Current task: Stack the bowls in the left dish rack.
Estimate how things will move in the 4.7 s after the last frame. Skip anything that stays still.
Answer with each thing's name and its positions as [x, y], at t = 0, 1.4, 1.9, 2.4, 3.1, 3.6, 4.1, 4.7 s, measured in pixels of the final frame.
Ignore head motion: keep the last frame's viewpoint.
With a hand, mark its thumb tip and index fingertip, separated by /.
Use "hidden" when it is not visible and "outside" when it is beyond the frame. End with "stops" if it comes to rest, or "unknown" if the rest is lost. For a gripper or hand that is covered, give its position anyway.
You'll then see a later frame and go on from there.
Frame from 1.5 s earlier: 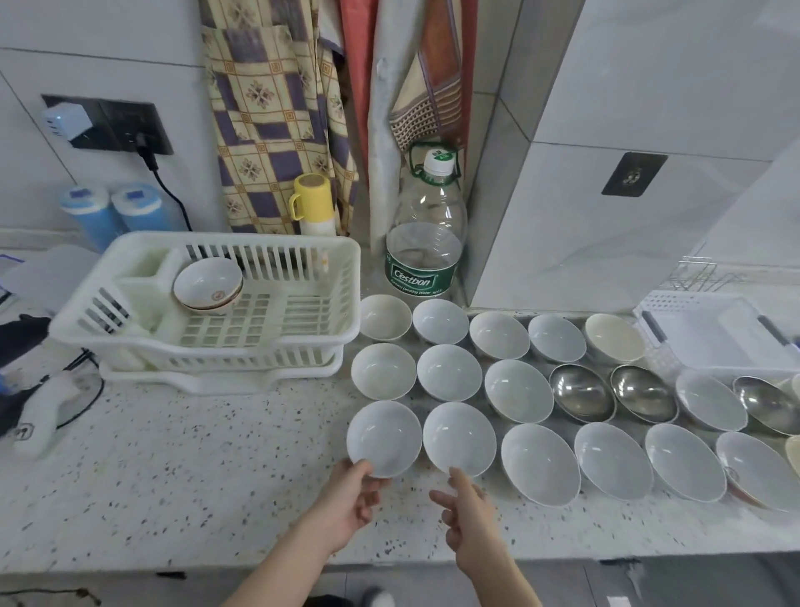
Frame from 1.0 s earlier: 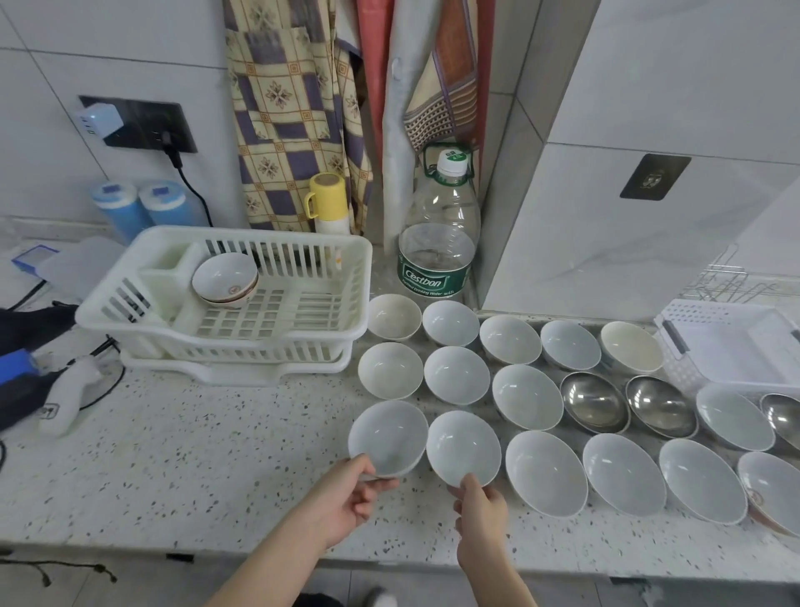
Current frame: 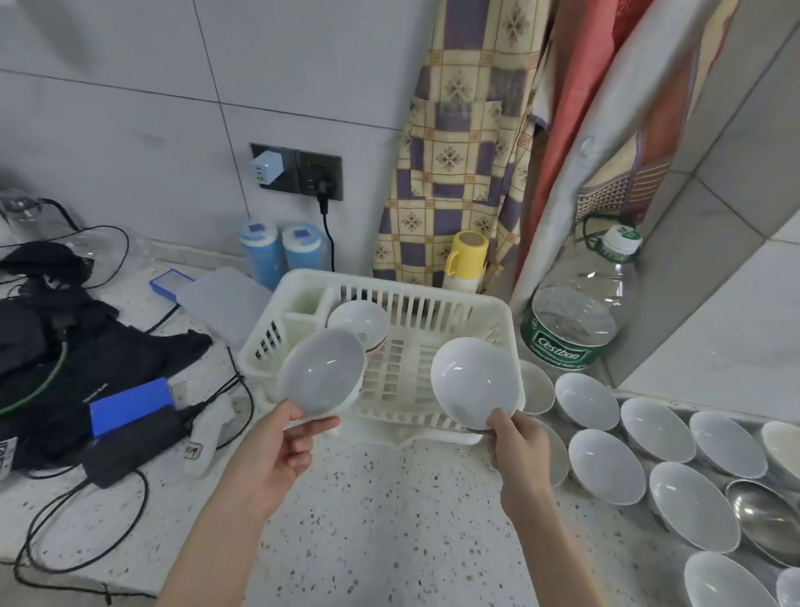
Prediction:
white ceramic bowl: [320, 373] [286, 263] [291, 266] [307, 276] [344, 299] [362, 308] [359, 310] [357, 319]
white ceramic bowl: [475, 382] [368, 318] [360, 323] [361, 326] [357, 334] hidden hidden hidden
left hand: [308, 413]/[315, 400] [273, 289]/[285, 282] [274, 292]/[285, 283] [284, 296]/[295, 292] [315, 310]/[324, 305] [339, 319]/[342, 309] [339, 321]/[336, 295] [352, 333]/[331, 305]
right hand: [492, 424]/[501, 436] [394, 327]/[388, 324] [388, 329]/[378, 332] [388, 330]/[383, 313] [384, 314]/[375, 307] [386, 327]/[377, 326] [385, 323]/[373, 324] [384, 328]/[380, 317]

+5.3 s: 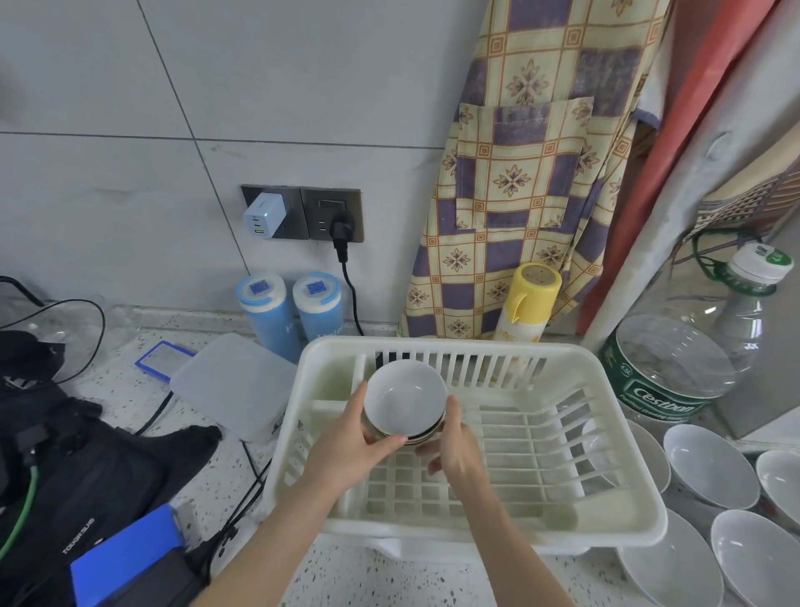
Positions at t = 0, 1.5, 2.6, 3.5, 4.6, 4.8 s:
pale greenish-white bowl: [671, 563] [671, 563] [671, 563] outside [389, 390] [395, 373]
white ceramic bowl: [756, 558] [756, 558] [756, 558] outside [499, 417] [491, 417]
left hand: [407, 437]/[370, 375] [408, 450]/[408, 422] [657, 593]/[616, 574] outside [359, 435]/[370, 422] [368, 419]/[379, 403]
right hand: [455, 396]/[423, 419] [492, 443]/[478, 443] outside outside [528, 431]/[519, 403] [526, 441]/[516, 407]

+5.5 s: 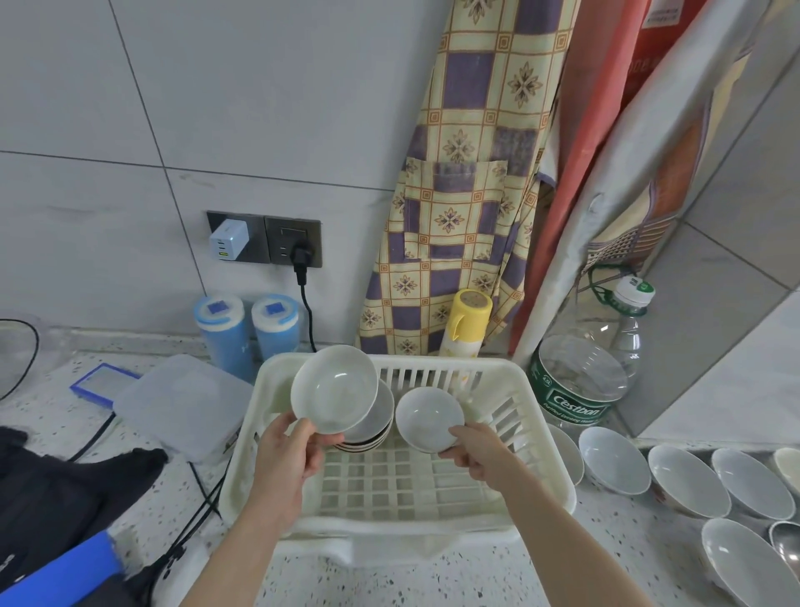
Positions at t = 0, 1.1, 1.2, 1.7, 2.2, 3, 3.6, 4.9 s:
pale greenish-white bowl: [334, 389] [422, 406] [438, 412] [457, 406] [436, 407] [431, 414] stops
white ceramic bowl: [429, 419] hidden hidden [430, 400] [430, 400] hidden hidden hidden
left hand: [315, 423]/[319, 416] [390, 427]/[393, 404] [404, 428]/[409, 408] [428, 415]/[424, 415] [409, 427]/[411, 437] [427, 451]/[429, 448] [459, 462]/[478, 473] [548, 493]/[541, 481]
right hand: [452, 433]/[449, 428] [464, 399]/[457, 391] [465, 412]/[462, 392] [489, 419]/[477, 414] [470, 414]/[460, 412] [460, 408]/[457, 409] [587, 446]/[574, 433] [630, 493]/[619, 495]

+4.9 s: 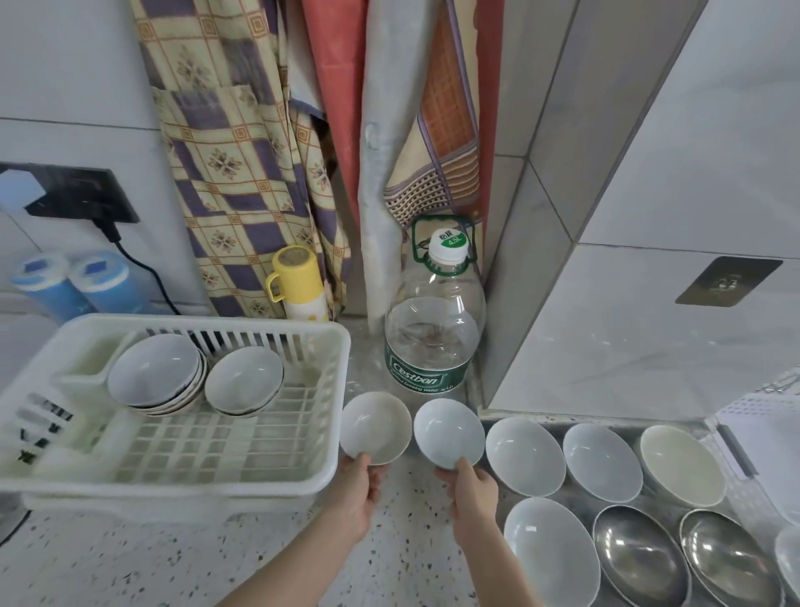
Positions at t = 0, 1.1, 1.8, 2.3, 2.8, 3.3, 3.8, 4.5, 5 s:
cream ceramic bowl: [375, 428] [149, 476] [110, 356] [153, 347] [150, 344] [189, 358] [220, 361] [233, 373] [232, 374]
bluish-white ceramic bowl: [449, 433] [310, 374] [249, 363] [253, 369] [247, 378] [254, 388] hidden hidden hidden
left hand: [367, 462]/[371, 450] [103, 504]/[125, 501] [89, 394]/[112, 398] [136, 376]/[150, 370] [136, 375]/[151, 370] [164, 377]/[178, 376] [189, 369]/[203, 372] [207, 389]/[211, 412] [215, 397]/[215, 412]
right hand: [456, 467]/[446, 468] [331, 413]/[312, 421] [260, 386]/[252, 392] [263, 391]/[250, 395] [259, 393]/[256, 395] [265, 370]/[265, 371] [259, 389]/[246, 371] [267, 389]/[275, 373] [267, 383]/[276, 373]

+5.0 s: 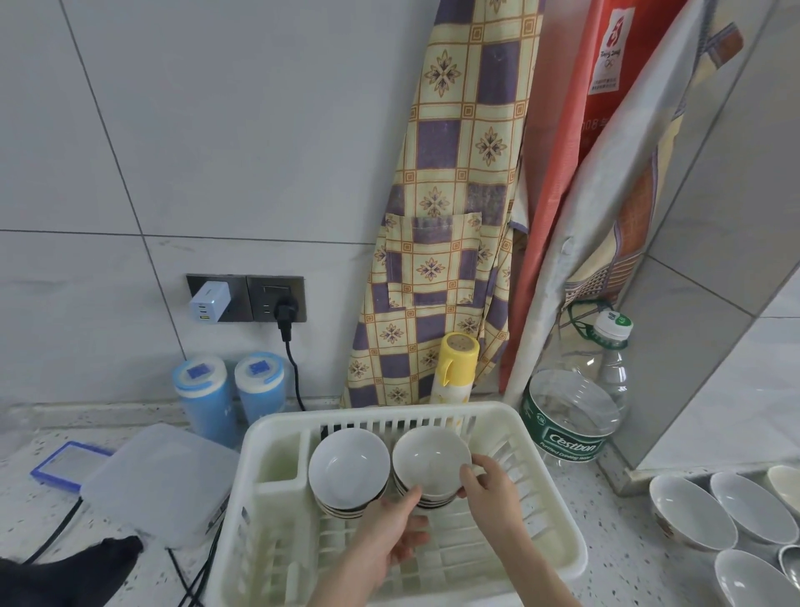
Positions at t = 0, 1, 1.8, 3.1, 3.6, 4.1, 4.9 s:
larger white ceramic bowl: hidden hidden outside outside outside outside [298, 534]
white bowl with flower print: [756, 581] [756, 581] [756, 581] [756, 581] [757, 597] [739, 561] [426, 527]
left hand: [422, 488]/[417, 505] [413, 504]/[415, 513] outside outside outside outside [272, 577]/[286, 562]
right hand: [463, 467]/[460, 456] [474, 467]/[483, 456] outside/[746, 598] outside outside outside [473, 534]/[472, 565]

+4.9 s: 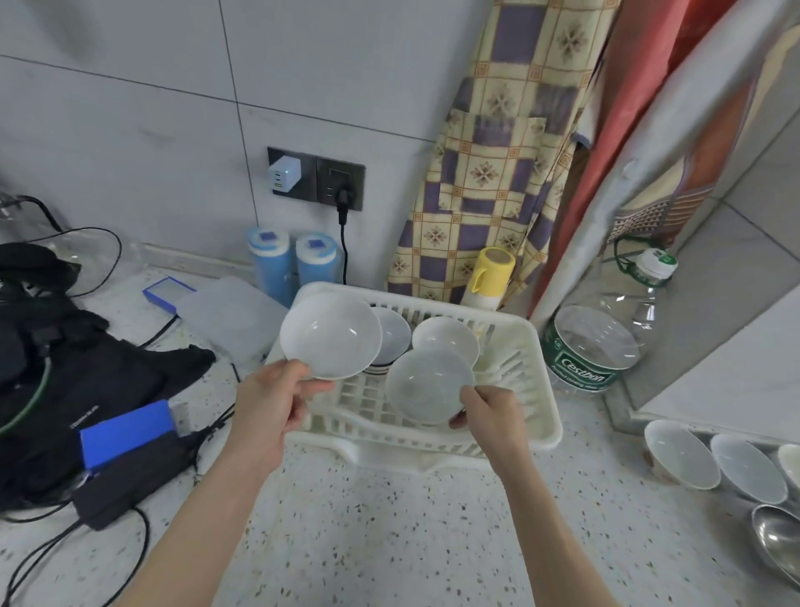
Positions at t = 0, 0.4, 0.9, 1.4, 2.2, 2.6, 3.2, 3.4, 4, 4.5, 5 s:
larger white ceramic bowl: [330, 335] [347, 321] [344, 319] [348, 327] [359, 336] [367, 343] [386, 364] [399, 379] [406, 396] stops
white bowl with flower print: [429, 386] [409, 393] [399, 399] [401, 402] [402, 402] [402, 404] [400, 417] [400, 417] hidden hidden hidden
left hand: [306, 370]/[318, 366] [326, 348]/[336, 341] [325, 347]/[332, 333] [329, 351]/[333, 337] [335, 356]/[346, 346] [340, 362]/[353, 355] [352, 373]/[360, 378] [365, 385]/[367, 390] [375, 397]/[365, 401] stops
right hand: [466, 395]/[459, 417] [447, 387]/[437, 420] [435, 397]/[427, 416] [434, 419]/[435, 424] [415, 431]/[427, 412] [407, 430]/[427, 411] [428, 373]/[416, 390] [432, 399]/[441, 413] [439, 407]/[434, 429] [442, 421]/[434, 428] [430, 407]/[443, 400]

